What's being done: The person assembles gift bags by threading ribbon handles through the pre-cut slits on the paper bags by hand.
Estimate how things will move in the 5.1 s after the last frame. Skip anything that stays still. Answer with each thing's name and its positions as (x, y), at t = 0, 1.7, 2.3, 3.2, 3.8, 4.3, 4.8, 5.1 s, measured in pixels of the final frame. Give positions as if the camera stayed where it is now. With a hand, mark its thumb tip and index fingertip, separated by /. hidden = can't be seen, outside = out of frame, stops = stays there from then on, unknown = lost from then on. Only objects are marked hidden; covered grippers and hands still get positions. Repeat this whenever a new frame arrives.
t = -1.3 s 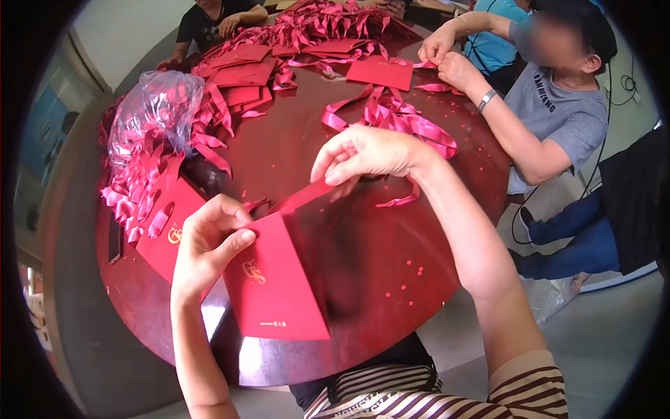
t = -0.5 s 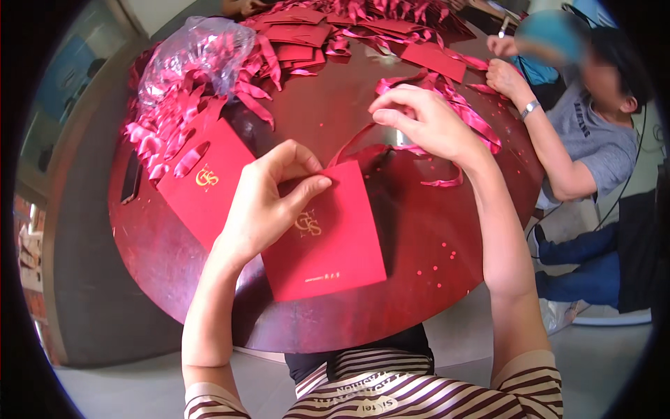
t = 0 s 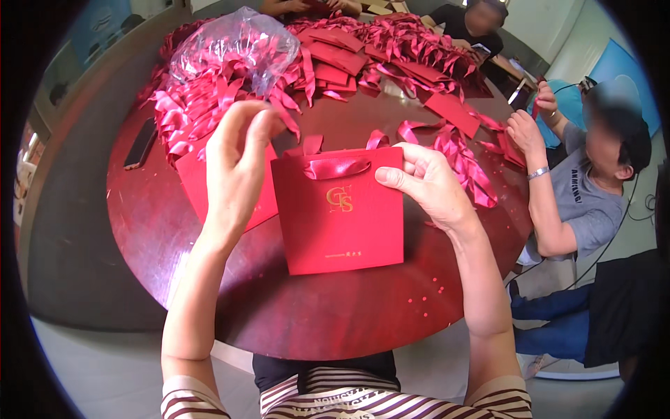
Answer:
red paper gift bag with ribbon handles: (340, 212) (350, 234) (359, 241) (367, 269) (377, 278) (378, 284) stops
left hand: (269, 114)/(277, 115) (318, 143)/(329, 143) (357, 178)/(358, 175) (372, 218)/(371, 214) (377, 231)/(376, 232) (380, 239)/(374, 243) (378, 241)/(374, 245) (377, 239)/(375, 240)
right hand: (378, 174)/(372, 161) (406, 170)/(415, 158) (367, 170)/(373, 177) (363, 178)/(369, 191) (371, 170)/(358, 182) (378, 158)/(365, 170) (383, 152)/(366, 169) (384, 152)/(368, 170)

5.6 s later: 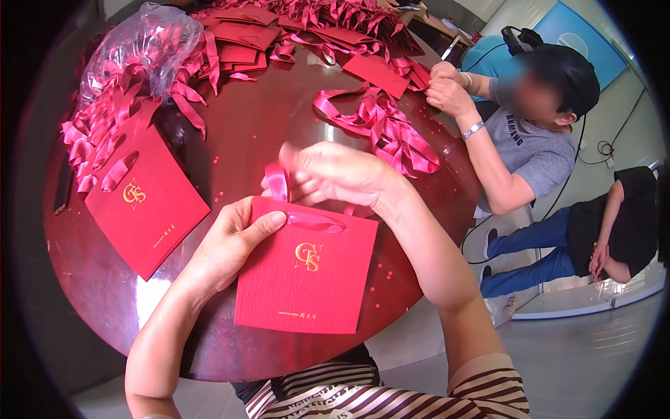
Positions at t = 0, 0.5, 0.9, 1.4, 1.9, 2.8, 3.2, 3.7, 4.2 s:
red paper gift bag with ribbon handles: (306, 266) (306, 264) (284, 219) (280, 212) (291, 222) (294, 237) (290, 232) stops
left hand: (283, 211)/(287, 211) (284, 213)/(288, 212) (233, 173)/(240, 168) (228, 166)/(236, 156) (246, 179)/(251, 168) (254, 190)/(259, 179) (253, 186)/(258, 173) (251, 181)/(255, 174) (255, 186)/(256, 178)
right hand: (282, 153)/(268, 182) (270, 183)/(274, 191) (327, 102)/(327, 112) (311, 115)/(288, 133) (312, 119)/(302, 121) (350, 94)/(334, 89) (328, 118)/(336, 99) (299, 175)/(305, 167) (295, 177)/(300, 168)

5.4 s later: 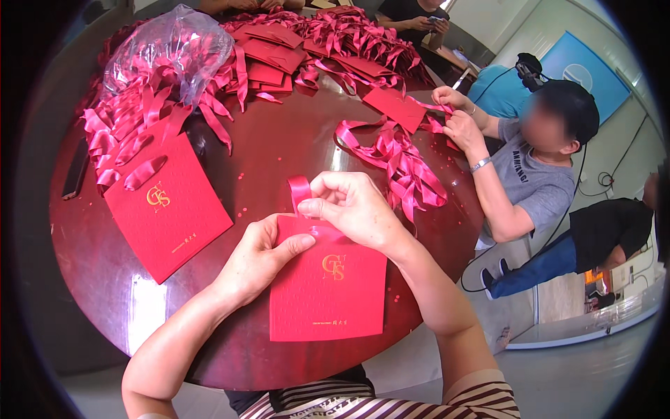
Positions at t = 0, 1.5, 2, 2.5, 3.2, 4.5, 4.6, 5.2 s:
red paper gift bag with ribbon handles: (330, 279) (360, 287) (343, 246) (374, 241) (377, 247) outside outside (113, 258)
left hand: (311, 235)/(311, 226) (319, 254)/(319, 239) (286, 215)/(290, 199) (263, 194)/(268, 179) (271, 205)/(273, 189) (251, 170)/(271, 153) (242, 162)/(262, 143) (146, 231)/(111, 185)
right hand: (300, 206)/(308, 206) (333, 161)/(318, 167) (354, 137)/(356, 155) (333, 147)/(323, 174) (320, 159)/(322, 183) (372, 144)/(345, 152) (373, 139)/(343, 149) (181, 167)/(205, 119)

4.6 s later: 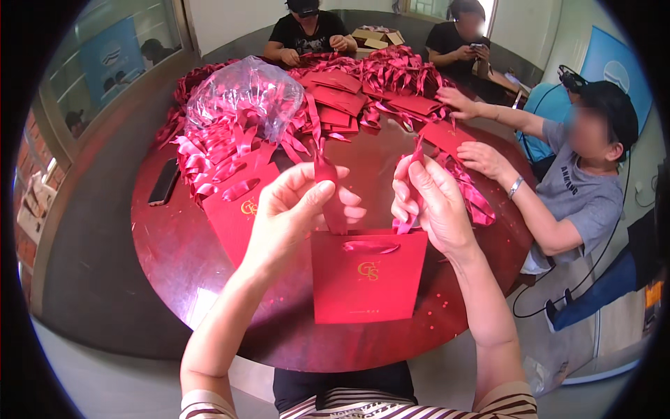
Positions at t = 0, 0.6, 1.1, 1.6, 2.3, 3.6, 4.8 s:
red paper gift bag with ribbon handles: (367, 278) (236, 226) (232, 216) (216, 224) stops
left hand: (326, 180)/(339, 169) (240, 231)/(213, 193) (262, 252)/(262, 219) (234, 247)/(233, 216) (251, 263)/(256, 230) (360, 289)/(372, 272) (367, 288)/(380, 284)
right hand: (415, 165)/(396, 174) (273, 188)/(290, 153) (265, 204)/(278, 179) (260, 202)/(278, 179) (297, 232)/(295, 214) (450, 114)/(447, 113) (355, 110)/(360, 86)

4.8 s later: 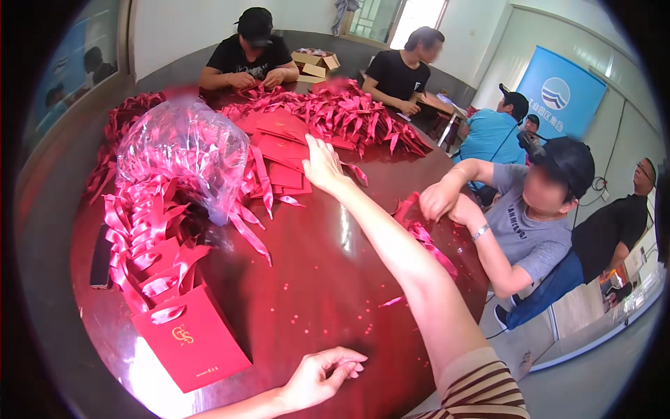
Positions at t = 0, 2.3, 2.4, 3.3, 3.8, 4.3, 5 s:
red paper gift bag without handles: hidden (340, 322) (340, 322) (345, 339) (341, 315) (348, 311) (354, 327)
left hand: (351, 365)/(362, 358) (300, 312)/(297, 285) (300, 312)/(297, 285) (290, 338)/(310, 333) (305, 335)/(317, 332) (319, 345)/(337, 334) (313, 348)/(321, 338)
right hand: (303, 163)/(309, 135) (367, 283)/(360, 258) (367, 284)/(360, 258) (378, 330)/(379, 325) (378, 316)/(375, 300) (371, 318)/(375, 291) (371, 326)/(377, 303)

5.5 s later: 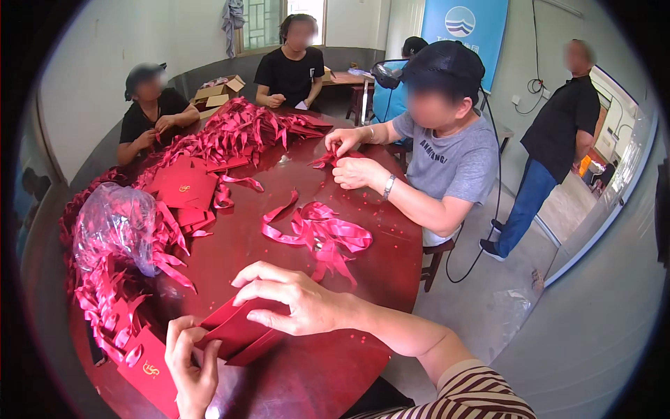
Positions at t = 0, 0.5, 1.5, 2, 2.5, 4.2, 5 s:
red paper gift bag without handles: (243, 328) (258, 332) (260, 334) (263, 326) (262, 327) (268, 331) (267, 331)
left hand: (216, 345)/(206, 339) (220, 331)/(215, 331) (222, 331)/(219, 332) (231, 329)/(222, 321) (227, 334)/(215, 316) (234, 334)/(226, 319) (234, 333)/(225, 319)
right hand: (252, 319)/(241, 302) (252, 277)/(247, 262) (285, 236)/(291, 236) (226, 376)/(213, 364) (227, 381)/(209, 371) unknown

